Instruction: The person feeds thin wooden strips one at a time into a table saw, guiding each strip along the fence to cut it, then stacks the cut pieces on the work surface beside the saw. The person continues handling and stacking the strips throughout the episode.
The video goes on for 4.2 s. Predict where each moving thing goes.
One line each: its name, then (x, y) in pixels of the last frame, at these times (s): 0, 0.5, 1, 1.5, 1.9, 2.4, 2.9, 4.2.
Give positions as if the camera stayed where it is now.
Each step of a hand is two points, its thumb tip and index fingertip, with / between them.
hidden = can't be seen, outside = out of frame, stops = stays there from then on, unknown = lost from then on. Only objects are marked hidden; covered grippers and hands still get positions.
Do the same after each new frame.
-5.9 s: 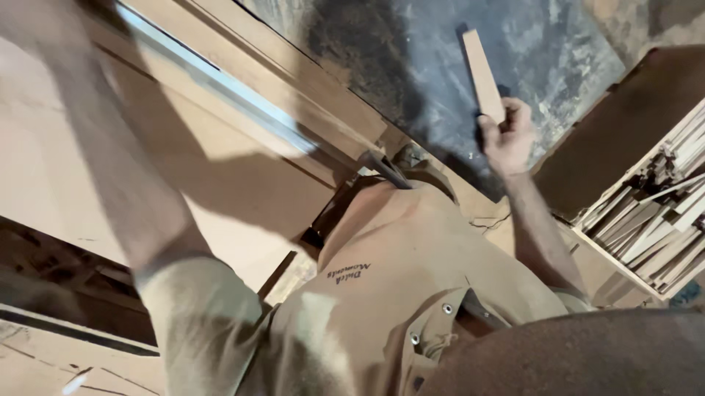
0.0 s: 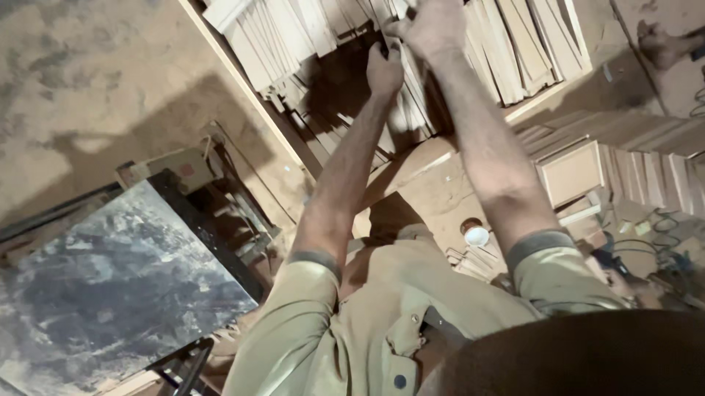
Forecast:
bundle of wooden strips: (412, 82) (419, 79) (425, 76) (412, 80) (394, 99) (379, 119) (374, 122) (380, 120)
left hand: (399, 27)/(373, 22) (421, 75)/(400, 68) (416, 69)/(397, 74) (387, 66)/(406, 70) (373, 86)/(390, 84) (359, 132)/(317, 150) (352, 126)/(309, 152) (377, 92)/(363, 112)
right hand: (385, 13)/outside (432, 85)/(489, 35) (433, 87)/(486, 38) (398, 99)/(456, 53) (385, 94)/(434, 56) (385, 91)/(439, 55) (387, 100)/(408, 89) (372, 103)/(370, 114)

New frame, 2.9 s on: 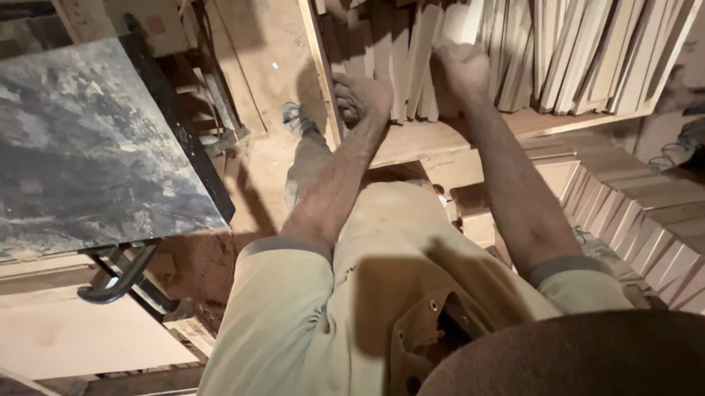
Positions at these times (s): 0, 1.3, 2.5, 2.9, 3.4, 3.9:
bundle of wooden strips: (410, 66) (419, 69) (354, 76) (129, 153) (92, 126) (75, 111)
left hand: (382, 59)/(322, 68) (433, 36)/(400, 47) (358, 182)/(285, 76) (197, 206)/(67, 197) (74, 151)/(59, 131) (67, 126)/(72, 125)
right hand: (437, 48)/(460, 43) (421, 45)/(409, 54) (374, 110)/(361, 72) (191, 157)/(127, 105) (120, 147)/(69, 84) (83, 151)/outside

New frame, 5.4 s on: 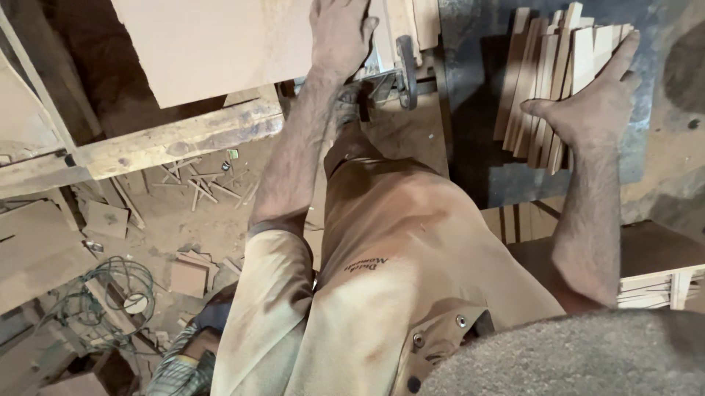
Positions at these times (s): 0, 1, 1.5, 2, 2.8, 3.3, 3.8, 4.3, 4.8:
bundle of wooden strips: (562, 90) (563, 109) (564, 117) (537, 110) (537, 92) (538, 92) (544, 97) (540, 105) (541, 112)
thin wooden strip: (510, 75) (510, 75) (510, 75) (510, 75) (468, 88) (362, 27) (367, 33) hidden hidden
right hand: (532, 111)/(647, 40) (539, 128)/(642, 74) (536, 137)/(637, 90) (516, 128)/(626, 73) (518, 101)/(627, 32) (522, 103)/(632, 34) (531, 109)/(636, 48) (534, 124)/(629, 70) (532, 131)/(627, 85)

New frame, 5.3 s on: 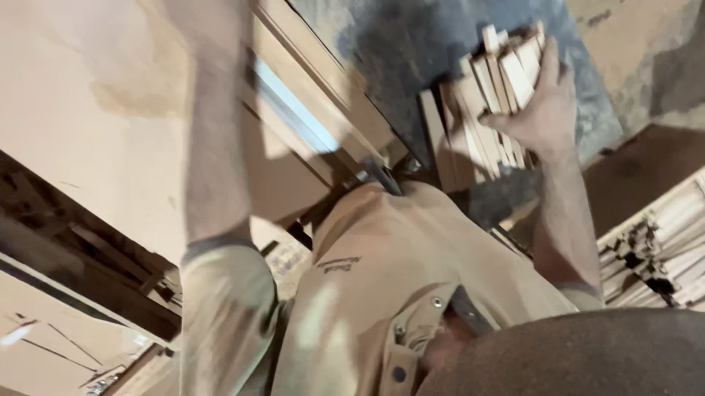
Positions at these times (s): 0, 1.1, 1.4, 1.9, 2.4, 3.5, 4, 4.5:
bundle of wooden strips: (493, 108) (484, 73) (489, 72) (497, 74) (494, 75) (507, 83) (501, 98) (488, 107)
thin wooden strip: hidden (378, 108) (304, 117) (321, 123) (290, 96) hidden hidden hidden
right hand: (488, 122)/(560, 39) (470, 87)/outside (473, 91)/outside (488, 86)/(552, 0) (479, 89)/(548, 5) (492, 98)/(560, 28) (492, 118)/(545, 45) (472, 119)/(548, 45)

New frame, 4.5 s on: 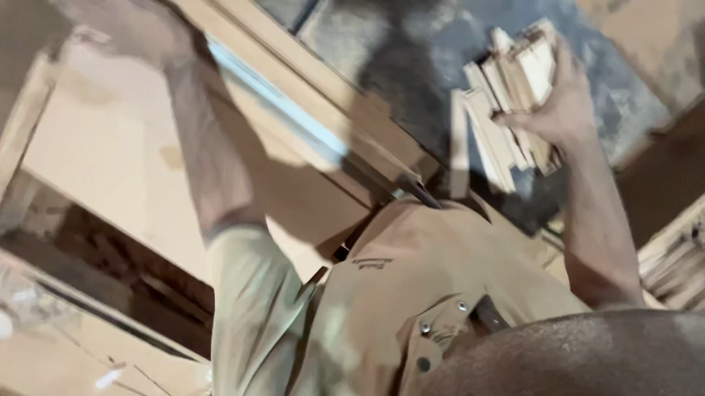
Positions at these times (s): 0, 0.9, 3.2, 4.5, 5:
bundle of wooden strips: (513, 108) (512, 82) (516, 105) (501, 85) (516, 83)
thin wooden strip: (459, 143) (439, 126) hidden hidden hidden
thin wooden strip: hidden hidden hidden (357, 150) (371, 146)
left hand: outside (437, 136)/(430, 132) (144, 33)/(123, 34) (352, 154)/(331, 142) (361, 145)/(339, 126)
right hand: (499, 123)/(564, 38) (494, 99)/(559, 3) (503, 121)/(566, 39) (487, 103)/(541, 8) (508, 104)/(568, 15)

